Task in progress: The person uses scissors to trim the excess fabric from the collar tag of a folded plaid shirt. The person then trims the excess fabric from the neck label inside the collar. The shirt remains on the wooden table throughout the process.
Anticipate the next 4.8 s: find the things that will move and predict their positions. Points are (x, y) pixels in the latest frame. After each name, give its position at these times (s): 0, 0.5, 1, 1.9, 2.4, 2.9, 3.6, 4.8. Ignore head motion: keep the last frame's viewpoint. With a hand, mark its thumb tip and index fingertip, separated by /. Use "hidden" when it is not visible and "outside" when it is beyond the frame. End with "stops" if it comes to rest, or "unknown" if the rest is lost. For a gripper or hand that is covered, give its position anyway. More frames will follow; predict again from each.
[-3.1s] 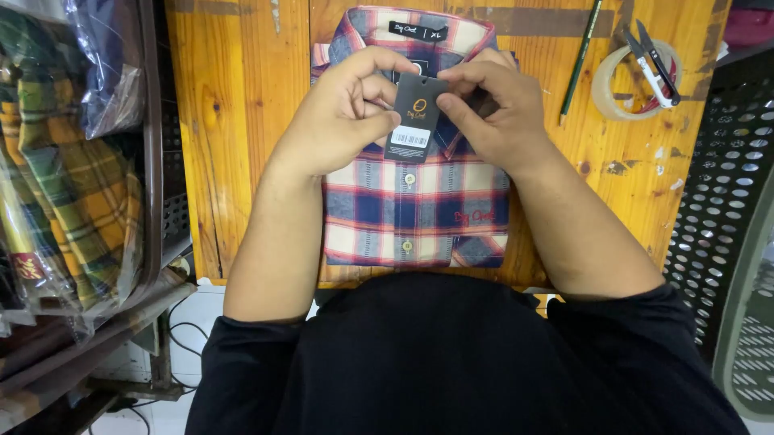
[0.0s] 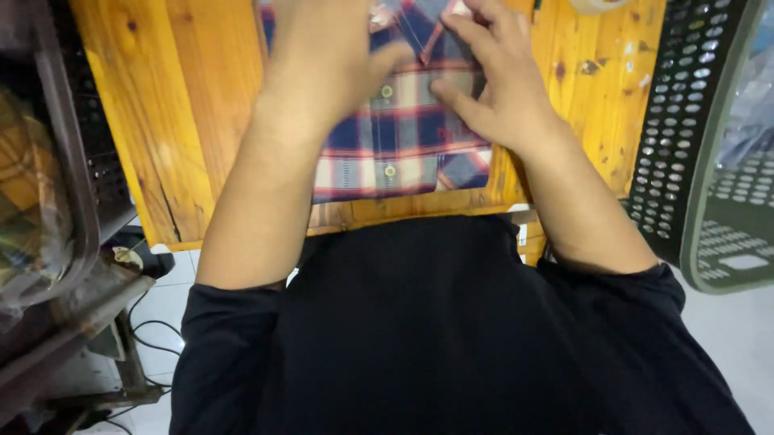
folded plaid shirt: (389, 85) (389, 85) (377, 79) (375, 90) (375, 86) (380, 85) (379, 87) (381, 81)
right hand: (436, 84)/(447, 17) (450, 186)/(455, 119) (439, 103)/(436, 57) outside unknown

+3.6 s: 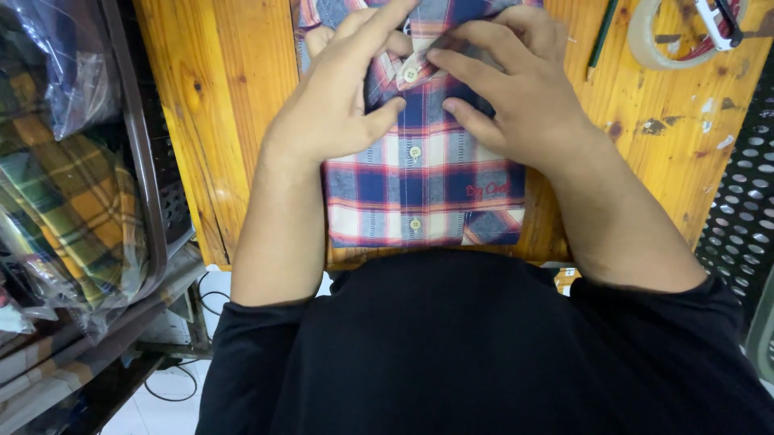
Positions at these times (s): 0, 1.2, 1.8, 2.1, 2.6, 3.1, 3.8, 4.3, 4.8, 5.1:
left hand: (396, 102)/outside (397, 86)/(399, 74) (397, 91)/(398, 80) (411, 82)/(405, 83) (412, 52)/(410, 66) (420, 62)/(424, 72) (418, 73)/(420, 80) (415, 74)/(412, 76) (413, 68)/(412, 75) (412, 67)/(405, 78)
right hand: (444, 96)/(435, 53) (418, 108)/(455, 114) (417, 85)/(443, 109) (428, 82)/(438, 104) (428, 82)/(450, 101) (433, 66)/(432, 80) (432, 66)/(445, 93) (419, 77)/(424, 91) (423, 71)/(432, 83) (416, 84)/(429, 76)

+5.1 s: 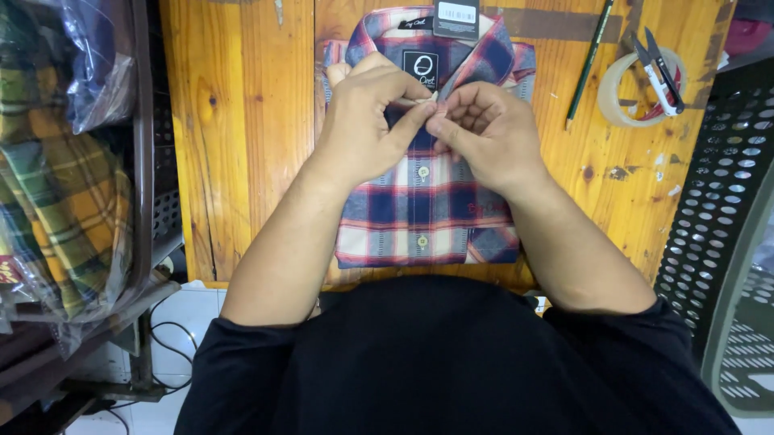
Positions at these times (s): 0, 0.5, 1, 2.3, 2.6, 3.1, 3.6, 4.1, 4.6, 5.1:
left hand: (432, 105)/(425, 113) (431, 112)/(426, 122) (431, 105)/(419, 127) (435, 104)/(431, 110) (427, 109)/(430, 115) (433, 126)/(422, 134) (411, 83)/(391, 104) (349, 104)/(363, 37) (335, 97)/(364, 28) (365, 67)/(366, 64)
right hand: (430, 120)/(442, 115) (440, 117)/(447, 119) (432, 119)/(439, 112) (431, 121)/(442, 131) (430, 122)/(443, 131) (441, 138)/(461, 144) (475, 124)/(477, 102) (475, 113)/(481, 116) (515, 62)/(525, 12) (534, 51)/(536, 41)

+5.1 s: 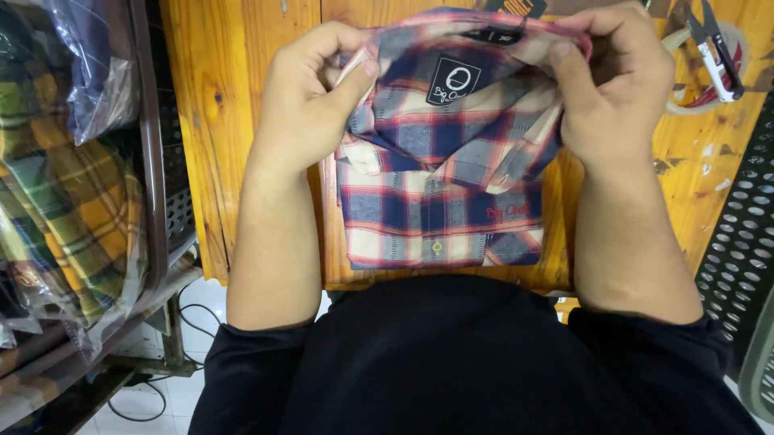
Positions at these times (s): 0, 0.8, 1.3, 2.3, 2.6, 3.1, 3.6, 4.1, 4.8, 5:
black and white thread scissors: (715, 53) (715, 53) (715, 53) (703, 37) (721, 44) (542, 109) (509, 92) (515, 85) (520, 91) (519, 92)
left hand: (375, 66)/(376, 63) (385, 99)/(391, 92) (400, 113)/(398, 70) (420, 114)/(423, 98) (423, 114)/(421, 99) (422, 113)/(429, 102) (418, 100)/(426, 101) (415, 93)/(420, 83) (423, 101)/(427, 97) (428, 98)/(428, 100)
right hand: (567, 39)/(570, 28) (601, 39)/(609, 22) (606, 60)/(613, 43) (721, 64)/(743, 20) (721, 54)/(741, 35) (501, 101)/(521, 63) (449, 100)/(452, 77) (457, 87)/(457, 64) (456, 88)/(456, 78) (455, 92)/(455, 79)

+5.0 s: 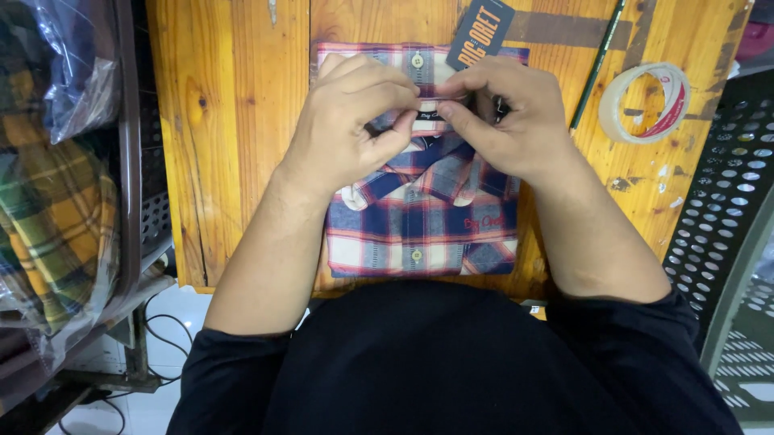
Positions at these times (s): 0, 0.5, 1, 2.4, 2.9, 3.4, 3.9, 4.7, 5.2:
black and white thread scissors: (498, 108) (497, 100) (498, 90) (453, 122) (450, 125) (452, 125) (449, 126) (450, 127) (455, 121)
left hand: (414, 109)/(414, 111) (408, 107)/(408, 109) (408, 108)/(407, 104) (427, 122)/(416, 115) stops
right hand: (439, 105)/(440, 93) (442, 98)/(440, 85) (443, 90)/(446, 74) (442, 131)/(443, 108) (439, 130)/(446, 111) (439, 131)/(445, 110) (437, 133)/(444, 113) (435, 132)/(442, 114) (441, 128)/(444, 108)

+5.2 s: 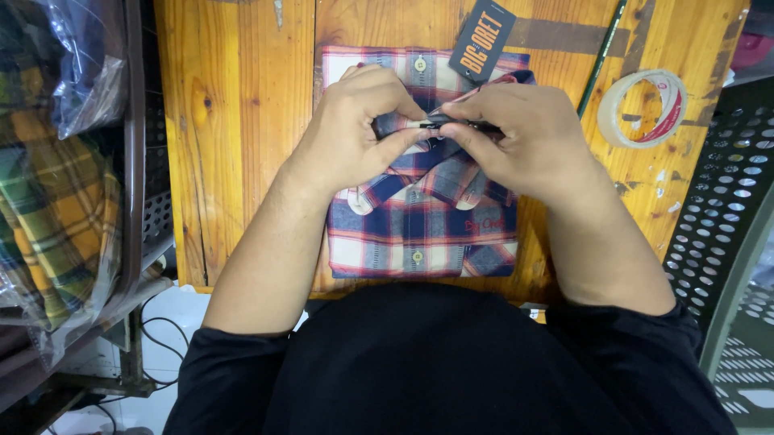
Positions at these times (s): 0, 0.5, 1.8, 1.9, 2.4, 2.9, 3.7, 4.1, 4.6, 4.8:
black and white thread scissors: (457, 123) (455, 127) (453, 128) (454, 129) (452, 129) (451, 130) (574, 32) (544, 51) (539, 58) hidden
left hand: (430, 127)/(418, 122) (432, 129)/(418, 124) (434, 131)/(417, 127) (434, 131)/(417, 127) (430, 137)/(416, 131) (431, 138)/(416, 131) (422, 110)/(422, 99) (413, 93)/(417, 86) (500, 341)/(489, 320) (469, 273)/(469, 261)
right hand: (442, 130)/(446, 110) (440, 134)/(447, 115) (440, 137)/(445, 118) (439, 136)/(445, 118) (438, 141)/(440, 121) (438, 138)/(441, 121) (503, 47)/(540, 18) (492, 78)/(497, 25) (487, 72)/(490, 61) unknown

